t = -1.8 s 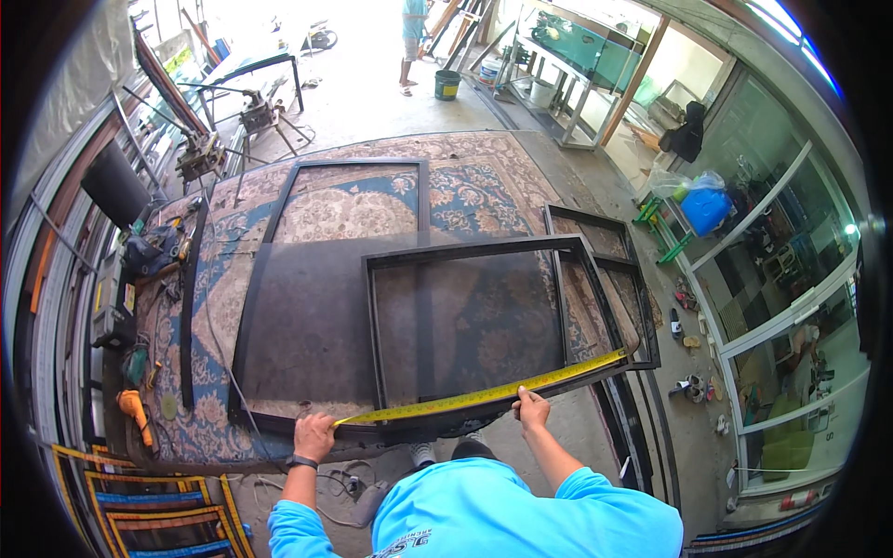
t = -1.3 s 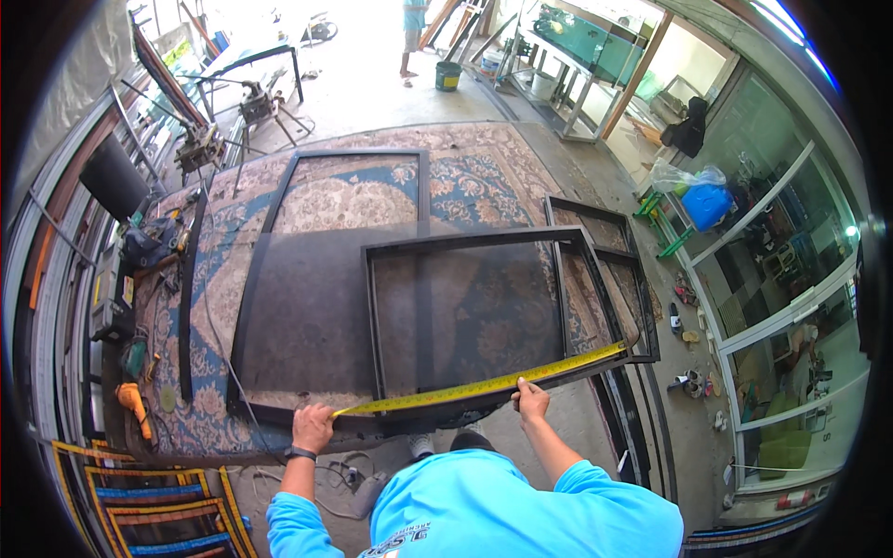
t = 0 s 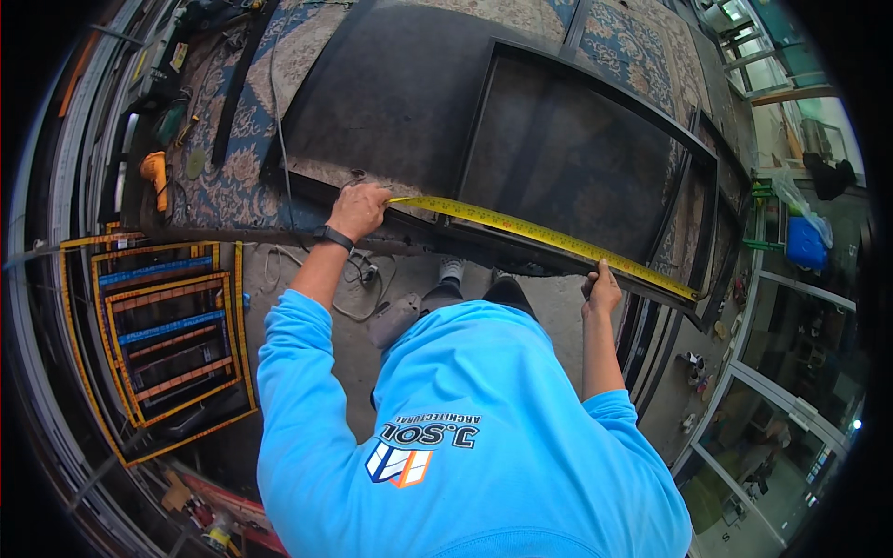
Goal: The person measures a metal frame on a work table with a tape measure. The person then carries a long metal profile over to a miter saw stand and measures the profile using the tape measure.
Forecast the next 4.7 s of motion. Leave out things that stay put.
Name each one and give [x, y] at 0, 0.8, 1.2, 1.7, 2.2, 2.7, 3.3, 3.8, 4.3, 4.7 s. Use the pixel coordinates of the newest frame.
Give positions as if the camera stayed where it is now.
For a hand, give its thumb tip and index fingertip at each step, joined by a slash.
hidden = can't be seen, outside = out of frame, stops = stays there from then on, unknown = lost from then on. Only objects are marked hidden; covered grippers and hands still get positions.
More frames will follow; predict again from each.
yellow tape measure: [530, 232] [585, 125] [584, 92] [573, 82] [573, 76] [575, 76] [569, 92] [589, 83] [600, 86] [581, 78]
left hand: [384, 203]/[386, 199] [386, 104]/[388, 101] [427, 51]/[422, 53] [441, 57]/[437, 60] [447, 54]/[442, 56] [447, 53]/[442, 55] unknown
right hand: [605, 259]/[597, 264] [652, 153]/[646, 150] [647, 130]/[644, 132] [653, 134]/[650, 134] [655, 129]/[651, 130] stops

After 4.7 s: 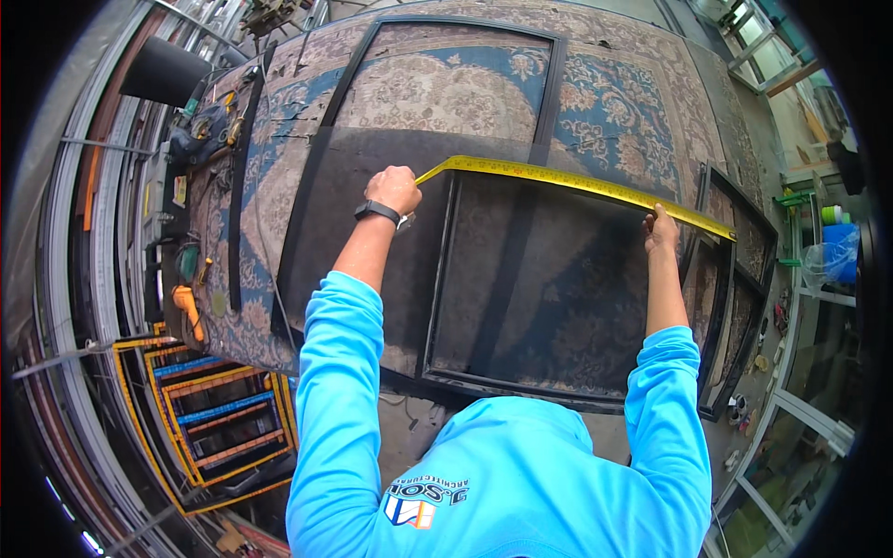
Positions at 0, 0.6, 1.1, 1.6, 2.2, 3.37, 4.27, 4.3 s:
yellow tape measure: [561, 179] [562, 177] [562, 177] [562, 178] [562, 177] [562, 178] [530, 298] [529, 312]
left hand: [407, 186]/[407, 185] [408, 187]/[408, 185] [408, 185]/[407, 183] [408, 185]/[408, 183] [409, 186]/[408, 185] [411, 192]/[411, 191] [376, 288]/[375, 286] [374, 305]/[373, 303]
right hand: [658, 204]/[656, 206] [658, 203]/[656, 205] [658, 202]/[656, 205] [657, 202]/[655, 205] [656, 201]/[654, 204] [654, 201]/[652, 203] [651, 294]/[648, 294] [647, 312]/[645, 312]

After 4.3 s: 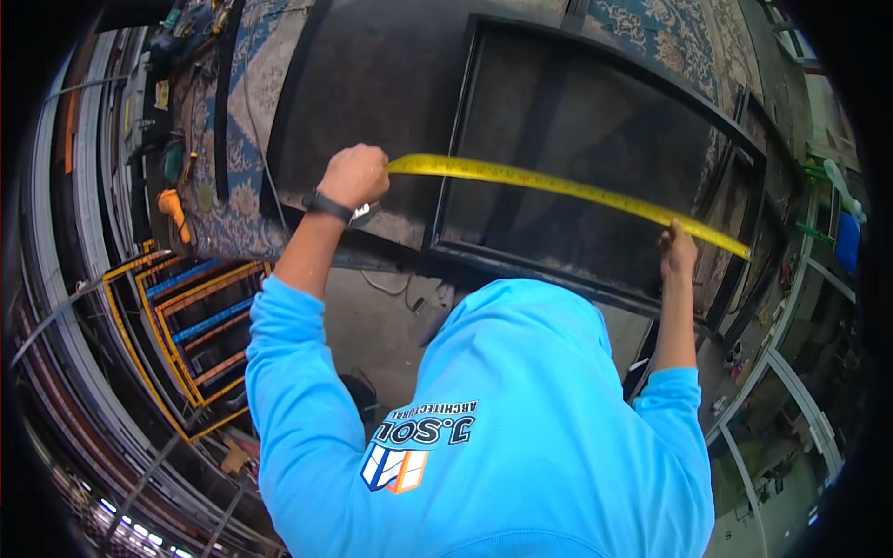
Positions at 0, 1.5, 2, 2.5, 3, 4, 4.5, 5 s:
yellow tape measure: [558, 186] [517, 251] [534, 309] [585, 375] [626, 409] [672, 441] [598, 519] [578, 520]
left hand: [382, 167]/[380, 166] [371, 222]/[371, 221] [497, 313]/[489, 312] [580, 377]/[571, 371] [621, 422]/[621, 410] [665, 444]/[669, 439] [599, 523]/[600, 521] [662, 449]/[665, 446]
right hand: [677, 214]/[674, 214] [643, 295]/[641, 295] [514, 344]/[518, 326] [562, 449]/[561, 445] [580, 454]/[578, 449] [604, 501]/[602, 497] [595, 522]/[600, 511] [574, 523]/[578, 517]

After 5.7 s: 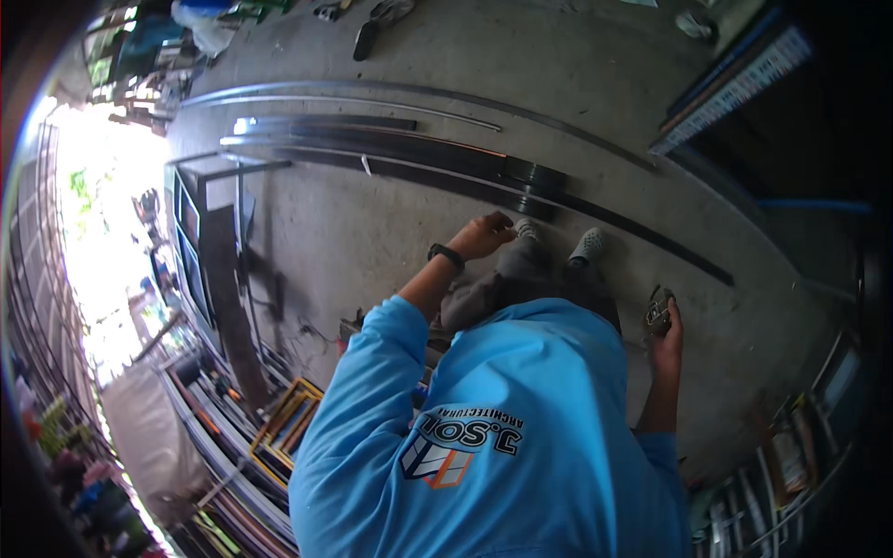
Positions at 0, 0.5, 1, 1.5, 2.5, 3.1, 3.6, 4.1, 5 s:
yellow tape measure: [659, 310] [485, 265] [548, 273] [581, 277] [563, 261] [512, 314] [501, 394] [491, 451] [491, 451]
long dark metal profile with orange film: [419, 91] [419, 91] [419, 91] [458, 96] [499, 110] [487, 57] [515, 41] [488, 55] [244, 303]
left hand: [515, 233]/[509, 224] [473, 244]/[488, 239] [551, 258]/[542, 269] [587, 260]/[568, 261] [574, 252]/[559, 253] [524, 309]/[513, 312] [474, 430]/[481, 440] [436, 383]/[403, 396] [189, 421]/[164, 447]
right hand: [672, 302]/[662, 294] [505, 271]/[509, 238] [614, 171]/[625, 160] [611, 155]/[618, 141] [600, 145]/[608, 147] [586, 94]/[600, 111] [582, 107]/[585, 113] [524, 140]/[544, 158] [247, 540]/[304, 493]

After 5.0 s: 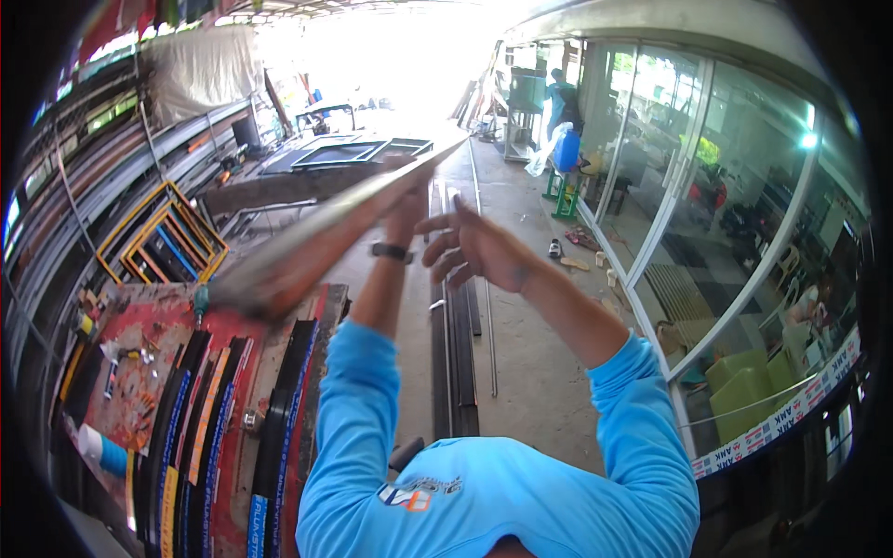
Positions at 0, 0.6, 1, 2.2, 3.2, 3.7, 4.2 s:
long dark metal profile with orange film: [366, 206] [322, 282] [346, 355] [452, 507] [400, 365] [264, 396] [194, 374]
right hand: [458, 199]/[422, 233] [457, 191]/[426, 203] [384, 340]/[362, 371] [468, 305]/[454, 311] [383, 353]/[380, 359] [227, 301]/[221, 308] [198, 187]/[170, 199]

